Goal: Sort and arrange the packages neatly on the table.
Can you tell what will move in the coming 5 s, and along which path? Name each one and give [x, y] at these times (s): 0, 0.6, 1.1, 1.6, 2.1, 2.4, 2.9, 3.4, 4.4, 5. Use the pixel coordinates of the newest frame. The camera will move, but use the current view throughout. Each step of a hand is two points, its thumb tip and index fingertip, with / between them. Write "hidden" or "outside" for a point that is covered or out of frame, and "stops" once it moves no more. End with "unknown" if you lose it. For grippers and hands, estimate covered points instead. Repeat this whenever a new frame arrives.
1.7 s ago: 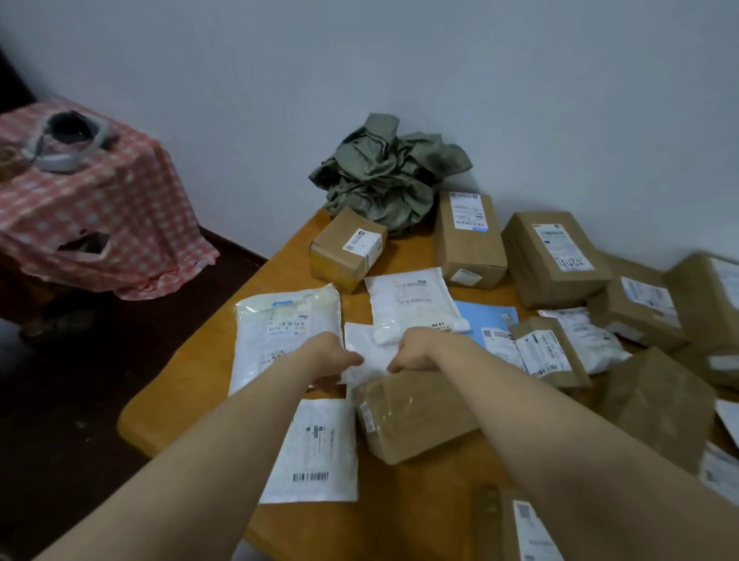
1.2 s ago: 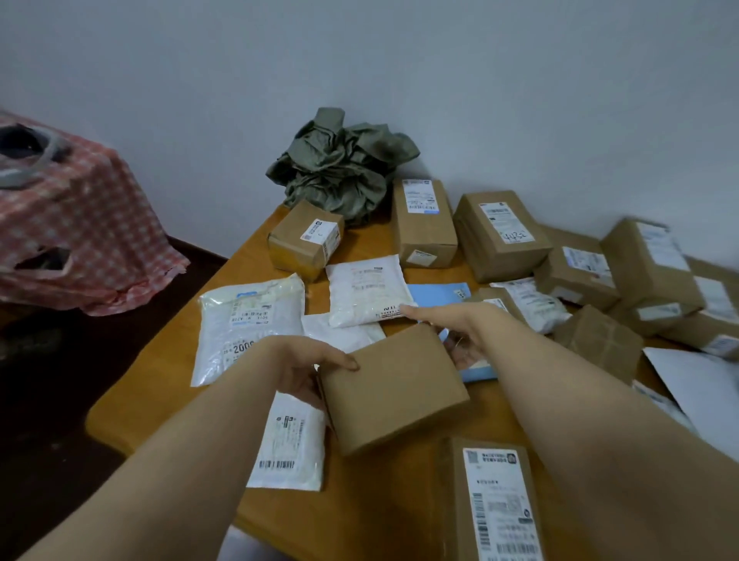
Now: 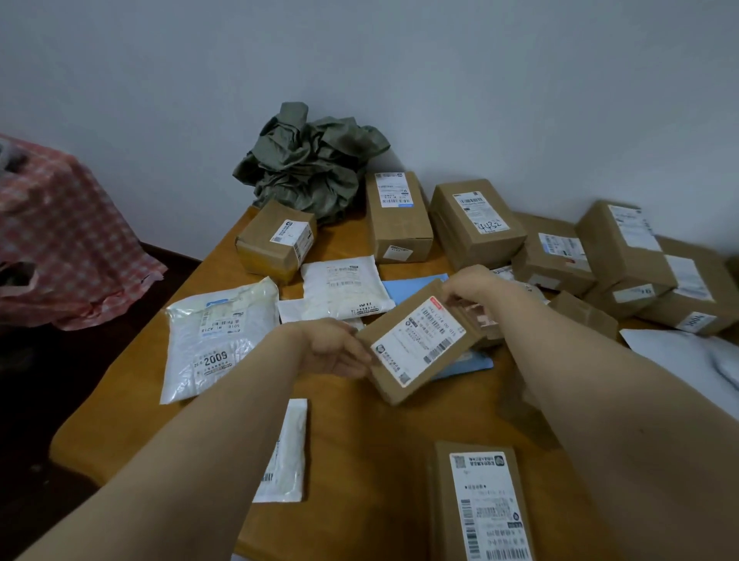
cardboard box with red-marked label: [418, 341] [357, 317] [357, 317] [399, 365] [361, 439] [362, 450] [359, 430] stops
small white mailer marked 2005: [303, 312] [319, 325] [297, 315] [287, 357] [282, 352] [275, 343] stops
flat white mailer with barcode: [284, 451] [284, 451] [284, 451] [263, 452] [203, 420] stops
bulky white mailer marked 2009: [219, 338] [229, 326] [216, 323] stops
blue mailer: [418, 291] [418, 291] [418, 291] [418, 291] [419, 324] [423, 326] [426, 324] [401, 339] [395, 336] [395, 336]
small cardboard box: [469, 306] [469, 306] [469, 306] [469, 306] [469, 306] [477, 314] [466, 314] [465, 290] [457, 297] [457, 297]
long cardboard box: [581, 318] [581, 318] [581, 318] [581, 318] [581, 318] [581, 318] [581, 318] [581, 318] [540, 343] [539, 365]
left hand: [369, 363]/[374, 349] [259, 353]/[237, 310] [264, 309]/[272, 312] [304, 426]/[223, 390] [318, 374]/[282, 354] [403, 413]/[390, 358] [407, 329]/[394, 306] [386, 334]/[385, 326] [536, 330]/[513, 295] [530, 350]/[511, 304]
right hand: [443, 299]/[445, 298] [320, 342]/[311, 314] [315, 287]/[315, 280] [377, 314]/[418, 291] [391, 326]/[401, 326] [451, 347]/[459, 318] [456, 324]/[486, 303] [467, 291]/[512, 280] [564, 369]/[560, 350] [582, 364]/[568, 366]

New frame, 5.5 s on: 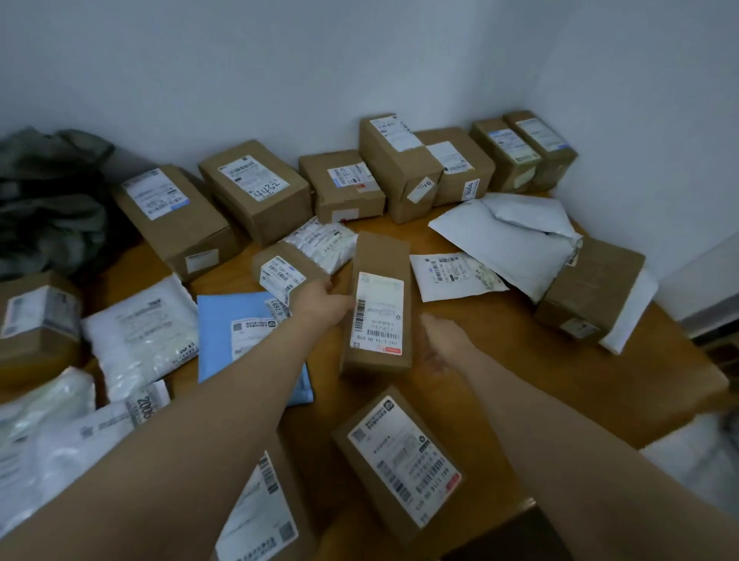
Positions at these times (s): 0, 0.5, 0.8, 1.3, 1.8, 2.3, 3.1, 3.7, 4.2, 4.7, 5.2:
long cardboard box: [379, 304] [381, 318] [378, 316] [371, 293] [352, 297] stops
cardboard box with large label: [398, 460] [335, 446] [338, 445] [338, 445] [338, 445] [338, 445] [338, 445] hidden hidden hidden hidden
small white mailer with barcode and tape: [456, 275] [456, 275] [456, 275] [456, 275] [459, 308] [438, 352] [447, 347] stops
large white bubble mailer: [499, 245] [499, 245] [499, 245] [499, 245] [499, 245] [479, 239] [486, 273] [435, 271] stops
taped cardboard box with side labels: [590, 289] [590, 289] [590, 289] [590, 289] [590, 289] [590, 289] [567, 293] [552, 281] [536, 267] [539, 267] [538, 256]
large white mailer with tape strip: [632, 310] [632, 310] [632, 310] [632, 310] [632, 310] [632, 310] [632, 310] [606, 296] [645, 263] [654, 245] [606, 307]
left hand: [350, 300]/[334, 283] [331, 394]/[300, 388] [382, 370]/[310, 331] [413, 303]/[363, 252] [495, 306]/[477, 272] [495, 334]/[439, 314] [584, 285]/[543, 260] [589, 290]/[532, 243] [580, 269]/[506, 242] [585, 270]/[509, 246] [579, 251]/[507, 233]
right hand: [419, 319]/[416, 342] [365, 450]/[379, 430] [424, 366]/[425, 376] [467, 304]/[459, 281] [524, 264]/[537, 235] [508, 265]/[498, 258] [598, 272]/[614, 249] [612, 359]/[599, 291] [699, 281]/[682, 274] outside [609, 319]/[593, 299]

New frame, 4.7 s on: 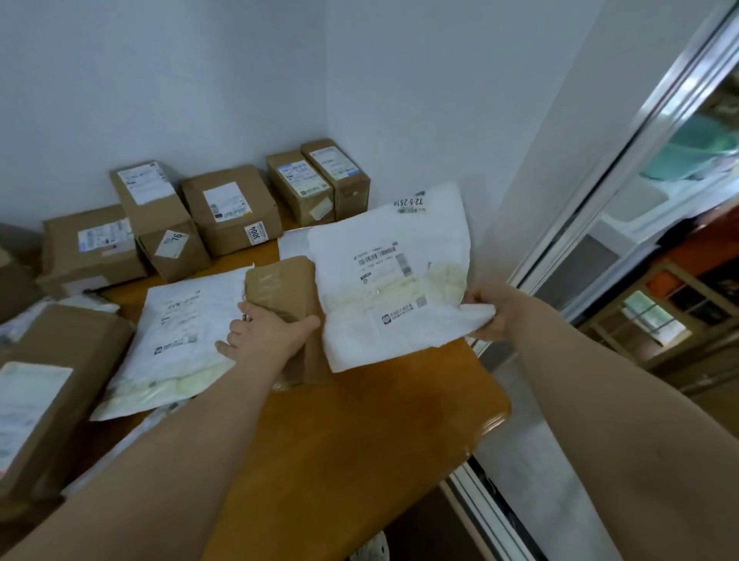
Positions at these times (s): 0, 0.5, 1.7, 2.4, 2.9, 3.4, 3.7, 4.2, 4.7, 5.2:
small white mailer with barcode and tape: [127, 445] [127, 445] [127, 445] [127, 445] [127, 445] [127, 445] [127, 445] [127, 445] [127, 445] [210, 487]
large white bubble mailer: [179, 341] [179, 341] [179, 341] [179, 341] [195, 336] [232, 330] [223, 339] [253, 345] [272, 346] [266, 375]
taped cardboard box with side labels: [285, 318] [289, 306] [257, 239] [375, 237] [384, 240] stops
large white mailer with tape strip: [393, 278] [392, 342] [370, 375] [370, 375] [370, 375] [370, 375] [377, 392] [421, 396] [402, 370] [402, 370]
medium white padded mailer: [294, 242] [294, 242] [332, 269] [305, 295] [325, 298] [317, 276] [319, 279] [319, 279] [346, 290] [347, 293]
left hand: [317, 319]/[236, 303] [318, 296]/[241, 286] [289, 214]/[206, 220] [328, 261]/[298, 250] [268, 296]/[242, 284] [258, 318]/[231, 304] [348, 359]/[331, 322] [315, 357]/[300, 326] [287, 372]/[275, 337] [221, 468]/[210, 472]
right hand: [467, 321]/[463, 304] [377, 361]/[373, 337] [357, 252]/[350, 253] [359, 242]/[358, 216] [307, 312]/[297, 285] [301, 292]/[286, 274] [357, 332]/[360, 305] [396, 341]/[393, 326] [344, 312]/[346, 314] [250, 399]/[256, 384]

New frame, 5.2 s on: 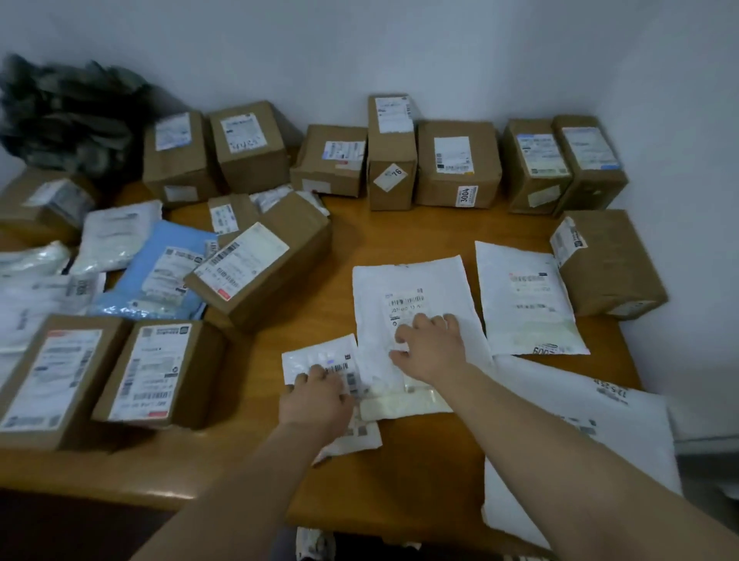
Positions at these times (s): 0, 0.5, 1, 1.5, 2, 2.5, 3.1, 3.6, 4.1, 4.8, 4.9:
square white padded mailer: [117, 236] [117, 236] [117, 236] [117, 236] [117, 236] [117, 236] [117, 236] [117, 238] [128, 245] [135, 248] [135, 248]
blue mailer: [162, 274] [162, 274] [162, 274] [177, 282] [169, 266] [169, 266] [191, 286] [185, 285] [199, 280] [183, 280] [182, 285]
small cardboard box: [232, 215] [232, 215] [219, 217] [218, 230] [262, 286] stops
long cardboard box: [261, 259] [272, 243] [318, 243] [322, 239] [332, 251] [345, 239] [361, 247] stops
cardboard box with large label: [159, 372] [159, 372] [159, 372] [159, 372] [159, 372] [159, 372] [159, 372] [159, 372] [159, 372] [174, 397] [175, 401]
small white mailer with barcode and tape: [329, 393] [349, 405] stops
large white bubble mailer: [416, 333] [417, 342] [438, 321] stops
small crinkled white pouch: [283, 200] [283, 200] [283, 200] [283, 200] [296, 226] [273, 219] [288, 221] stops
left hand: [347, 387]/[336, 383] [262, 301]/[203, 236] [223, 257]/[216, 235] [192, 284]/[185, 243] [262, 218]/[278, 200] [261, 208]/[273, 203] [210, 248]/[204, 223] [138, 230]/[123, 209] [145, 239]/[144, 224] [192, 386]/[171, 312] [189, 365]/[173, 306]
right hand: [392, 346]/[399, 334] [354, 301]/[365, 292] [281, 234]/[300, 198] [201, 250]/[230, 199] [286, 218]/[320, 188] [261, 225]/[273, 182] [230, 239]/[245, 206] [181, 242]/[188, 220] [201, 264]/[194, 238] [212, 341]/[196, 334] [214, 334]/[200, 327]

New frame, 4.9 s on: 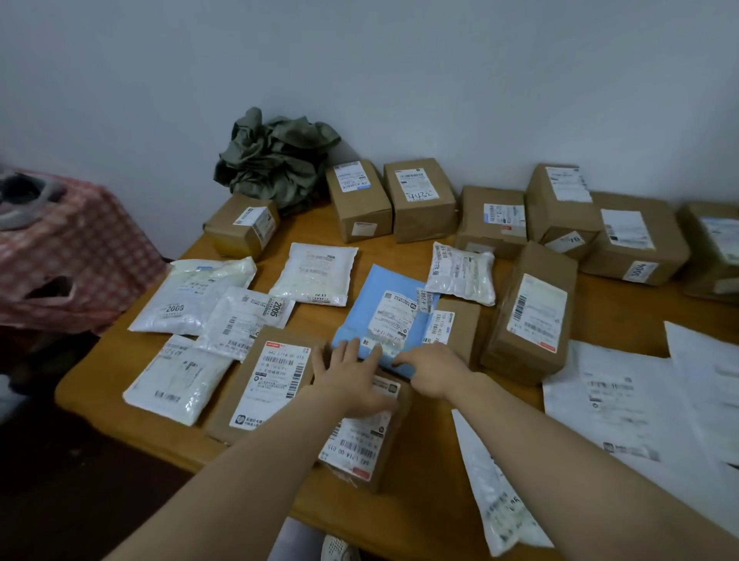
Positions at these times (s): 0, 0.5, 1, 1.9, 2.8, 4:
cardboard box with red-marked label: [268, 386] [289, 398] stops
small white mailer marked 2005: [246, 323] [246, 323] [247, 335] [246, 332] [282, 356] [259, 346]
bulky white mailer marked 2009: [188, 295] [188, 295] [203, 294] [196, 300] [203, 298] [203, 298]
square white padded mailer: [315, 274] [315, 274] [315, 274] [299, 274] [307, 284] [307, 284]
blue mailer: [387, 318] [384, 321] [348, 291] [348, 291] [364, 307] [383, 309]
left hand: [398, 397]/[376, 337] [313, 314]/[289, 304] [211, 341]/[203, 289] [206, 340]/[201, 300] [257, 334]/[260, 307] [307, 318]/[307, 304]
right hand: [411, 370]/[389, 359] [385, 338]/[381, 334] [241, 337]/[232, 311] [269, 279]/[267, 273] [330, 316]/[327, 297] [406, 367]/[406, 336]

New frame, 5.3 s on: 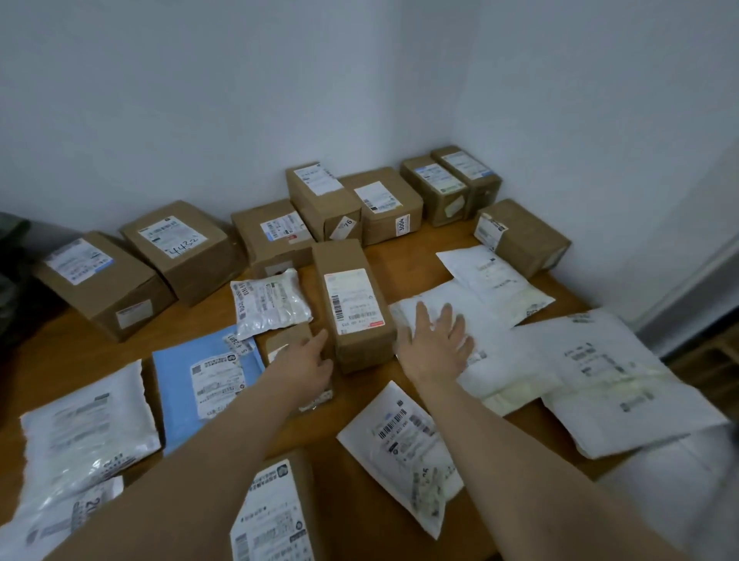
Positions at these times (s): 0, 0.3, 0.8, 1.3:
small white mailer with barcode and tape: [404, 453] [404, 453] [384, 469] [387, 461]
large white bubble mailer: [473, 347] [471, 352] [477, 391] [472, 374]
left hand: [328, 352]/[323, 323] [364, 363]/[358, 326] [343, 417]/[339, 374] [447, 532]/[441, 470]
right hand: [404, 325]/[422, 301] [445, 365]/[444, 346] [392, 470]/[400, 453] [444, 428]/[433, 394]

